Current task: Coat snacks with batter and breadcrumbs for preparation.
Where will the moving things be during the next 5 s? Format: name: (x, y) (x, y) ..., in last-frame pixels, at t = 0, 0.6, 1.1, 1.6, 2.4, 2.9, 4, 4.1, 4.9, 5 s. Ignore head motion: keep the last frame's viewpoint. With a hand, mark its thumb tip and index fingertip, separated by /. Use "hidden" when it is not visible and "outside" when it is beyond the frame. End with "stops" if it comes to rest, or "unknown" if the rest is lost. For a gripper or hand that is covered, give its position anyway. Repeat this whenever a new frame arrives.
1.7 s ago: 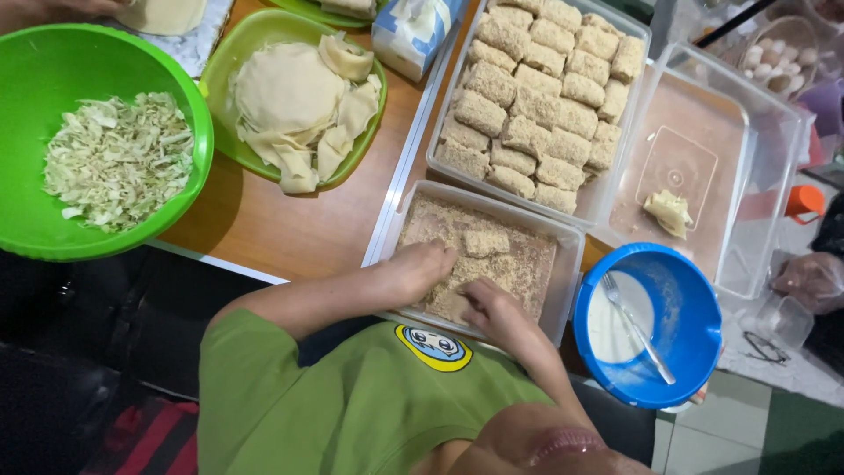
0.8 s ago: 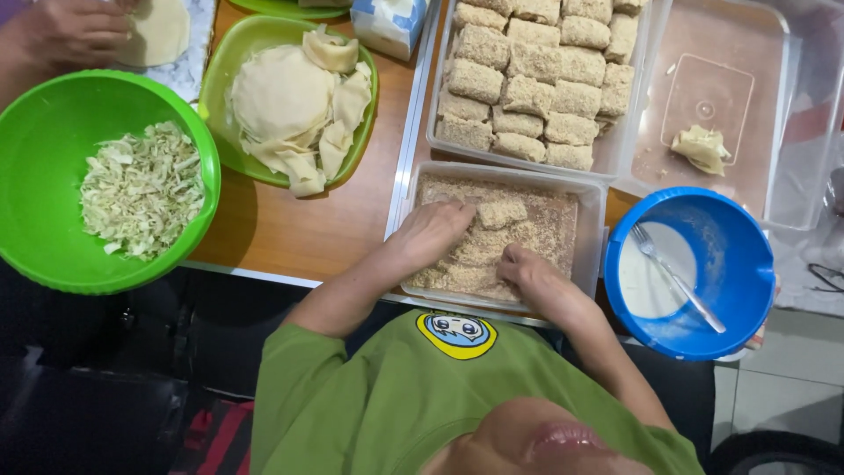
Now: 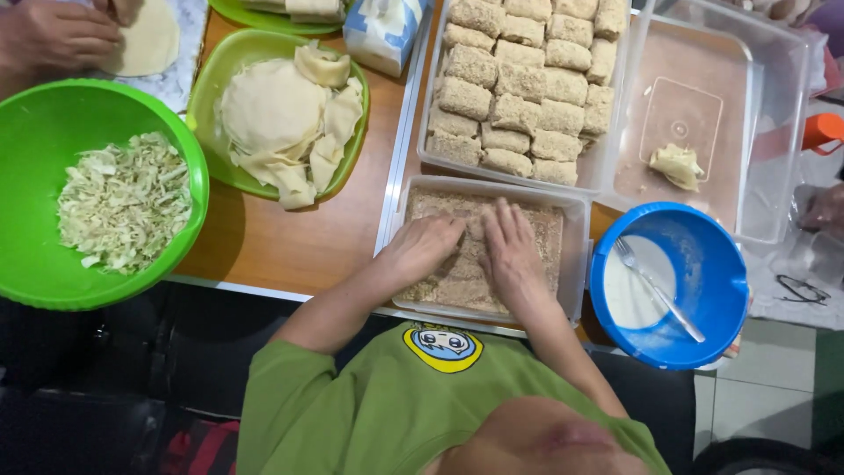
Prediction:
breadcrumb-coated snack roll: (477, 228) (478, 236) (482, 236) (479, 249) (479, 216) (476, 223) (492, 227) stops
left hand: (449, 244)/(450, 232) (451, 242)/(450, 223) (433, 259)/(460, 213) (442, 271)/(452, 215) (453, 227)/(482, 189) (462, 241)/(474, 212) (450, 195)/(466, 174) (457, 197)/(471, 177) (460, 245)/(485, 200) (456, 250)/(492, 202)
right hand: (482, 258)/(485, 213) (493, 266)/(497, 223) (516, 288)/(517, 253) (516, 279)/(506, 266) (499, 236)/(482, 200) (480, 249)/(480, 211) (448, 236)/(448, 226) (436, 249)/(435, 246) (515, 274)/(508, 267) (519, 279)/(517, 255)

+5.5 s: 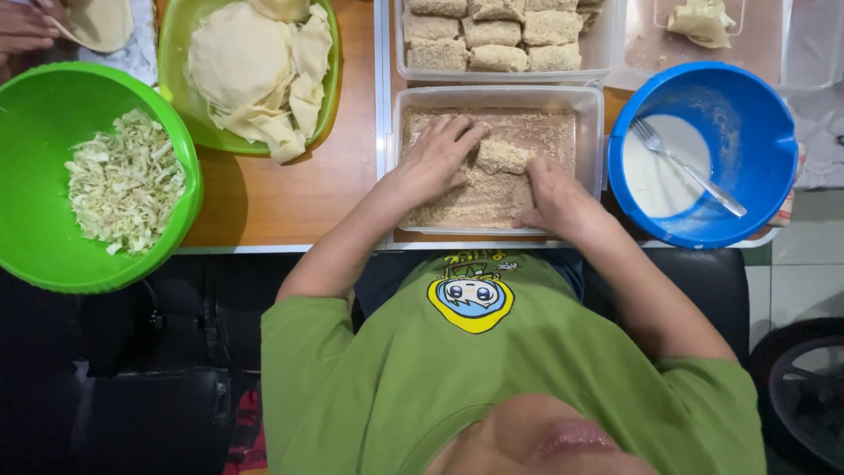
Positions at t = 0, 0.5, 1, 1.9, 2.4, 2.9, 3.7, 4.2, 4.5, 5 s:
breadcrumb-coated snack roll: (504, 157) (493, 153) (476, 148) (475, 148) (488, 136) (496, 150) (496, 149) (481, 151) (485, 148) (496, 147)
left hand: (463, 182)/(484, 125) (461, 171)/(488, 131) (463, 167)/(476, 137) (456, 165)/(466, 142) (466, 148)/(472, 135) (459, 134)/(472, 123) (465, 174)/(485, 133) (463, 170)/(481, 133) (466, 171)/(482, 129) (464, 144)/(487, 133)
right hand: (513, 224)/(531, 171) (521, 181)/(511, 166) (484, 150)/(489, 141) (485, 177)/(483, 138) (510, 133)/(506, 118) (468, 209)/(461, 190) (530, 185)/(532, 181) (499, 174)/(489, 139) (513, 168)/(498, 129) (528, 199)/(534, 185)

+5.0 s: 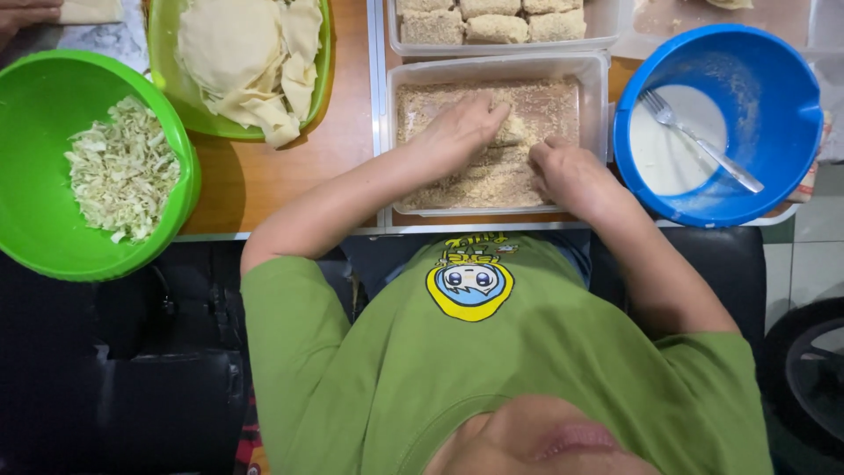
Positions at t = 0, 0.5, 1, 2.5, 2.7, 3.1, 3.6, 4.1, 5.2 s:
breadcrumb-coated snack roll: (502, 128) (486, 118) (487, 118) (479, 119) (472, 120) (476, 121) (484, 118) (501, 121) (490, 119)
left hand: (469, 125)/(492, 113) (457, 114)/(462, 113) (464, 107)/(471, 98) (472, 124)/(479, 104) (467, 146)/(478, 100) (473, 158)/(488, 97) (472, 113)/(473, 103) (478, 135)/(486, 109) (472, 105)/(466, 93)
right hand: (535, 183)/(542, 168) (520, 183)/(523, 170) (448, 191)/(424, 188) (492, 144)/(488, 123) (494, 144)/(481, 107) (495, 139)/(486, 108) (505, 110)/(503, 100) (507, 190)/(506, 188) (528, 198)/(536, 157)

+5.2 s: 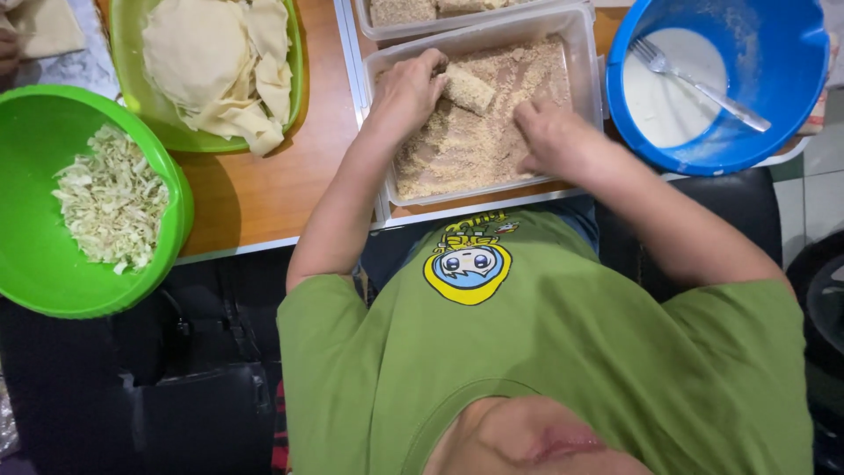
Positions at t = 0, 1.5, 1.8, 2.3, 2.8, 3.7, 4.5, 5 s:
breadcrumb-coated snack roll: (466, 90) (442, 93) (442, 95) (449, 96) (461, 87) (440, 95) (443, 107) (456, 119)
left hand: (445, 77)/(438, 66) (439, 82)/(445, 86) (437, 87)/(447, 80) (441, 85)/(449, 82) (459, 101)/(453, 71) (459, 91)/(444, 63) (448, 135)/(448, 87) (453, 104)/(439, 78)
right hand: (515, 166)/(518, 123) (466, 133)/(441, 89) (462, 133)/(447, 95) (466, 123)/(448, 85) (474, 85)/(471, 56) (432, 178)/(415, 170) (508, 167)/(509, 110) (490, 139)/(481, 136)

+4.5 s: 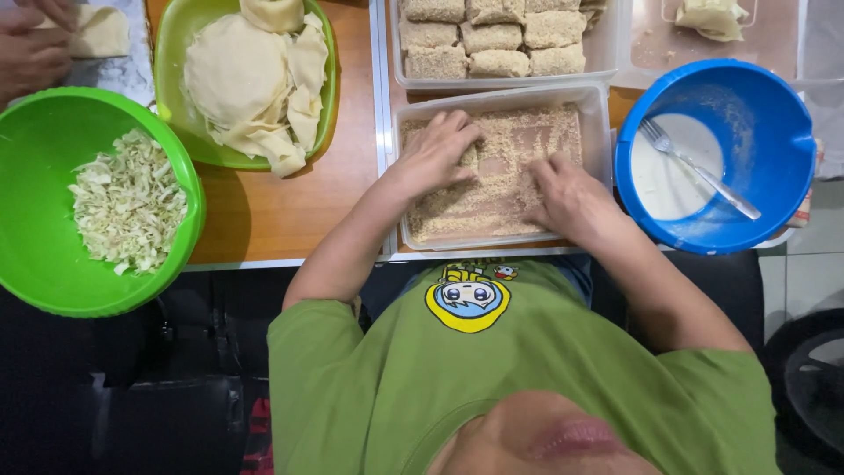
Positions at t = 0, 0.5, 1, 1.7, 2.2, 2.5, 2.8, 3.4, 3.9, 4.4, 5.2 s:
breadcrumb-coated snack roll: (470, 156) (481, 168) (468, 151) (499, 146) (498, 147) (498, 147) (502, 144) (493, 155) (490, 152) (492, 152) (490, 145)
left hand: (472, 181)/(476, 138) (479, 154)/(469, 129) (468, 135)/(466, 143) (491, 140)/(480, 135) (472, 98)/(485, 108) (472, 103)/(485, 109) (499, 151)/(498, 120) (475, 163)/(476, 138) (476, 155)/(476, 132) (476, 159)/(474, 140) (470, 173)/(487, 130)
right hand: (526, 218)/(532, 166) (510, 190)/(501, 186) (493, 190)/(471, 156) (520, 140)/(506, 118) (438, 209)/(429, 202) (488, 224)/(469, 224) (550, 172)/(527, 174) (526, 212)/(543, 178) (468, 225)/(428, 215) (520, 214)/(516, 210) (504, 178)/(496, 142)

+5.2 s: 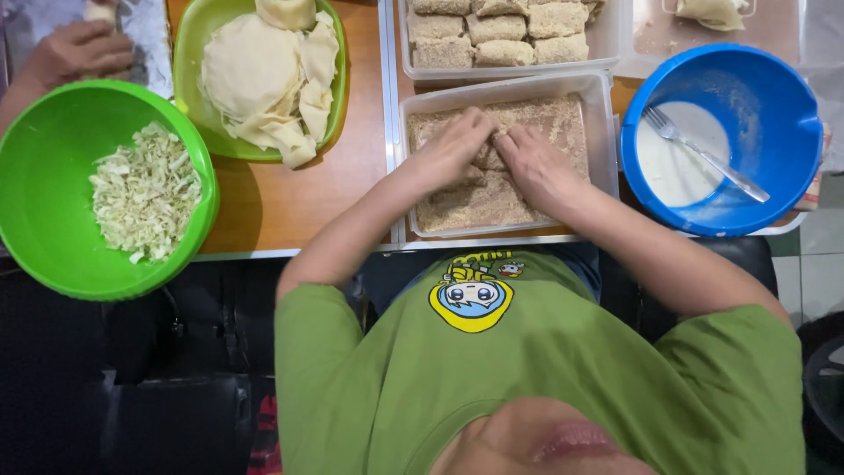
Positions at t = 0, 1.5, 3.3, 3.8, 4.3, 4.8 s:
left hand: (474, 171)/(491, 128) (460, 161)/(475, 123) (436, 102)/(435, 108) unknown
right hand: (508, 174)/(499, 139) (493, 161)/(487, 125) (423, 143)/(414, 142) (424, 181)/(415, 166) (502, 199)/(494, 201) (518, 198)/(526, 158)

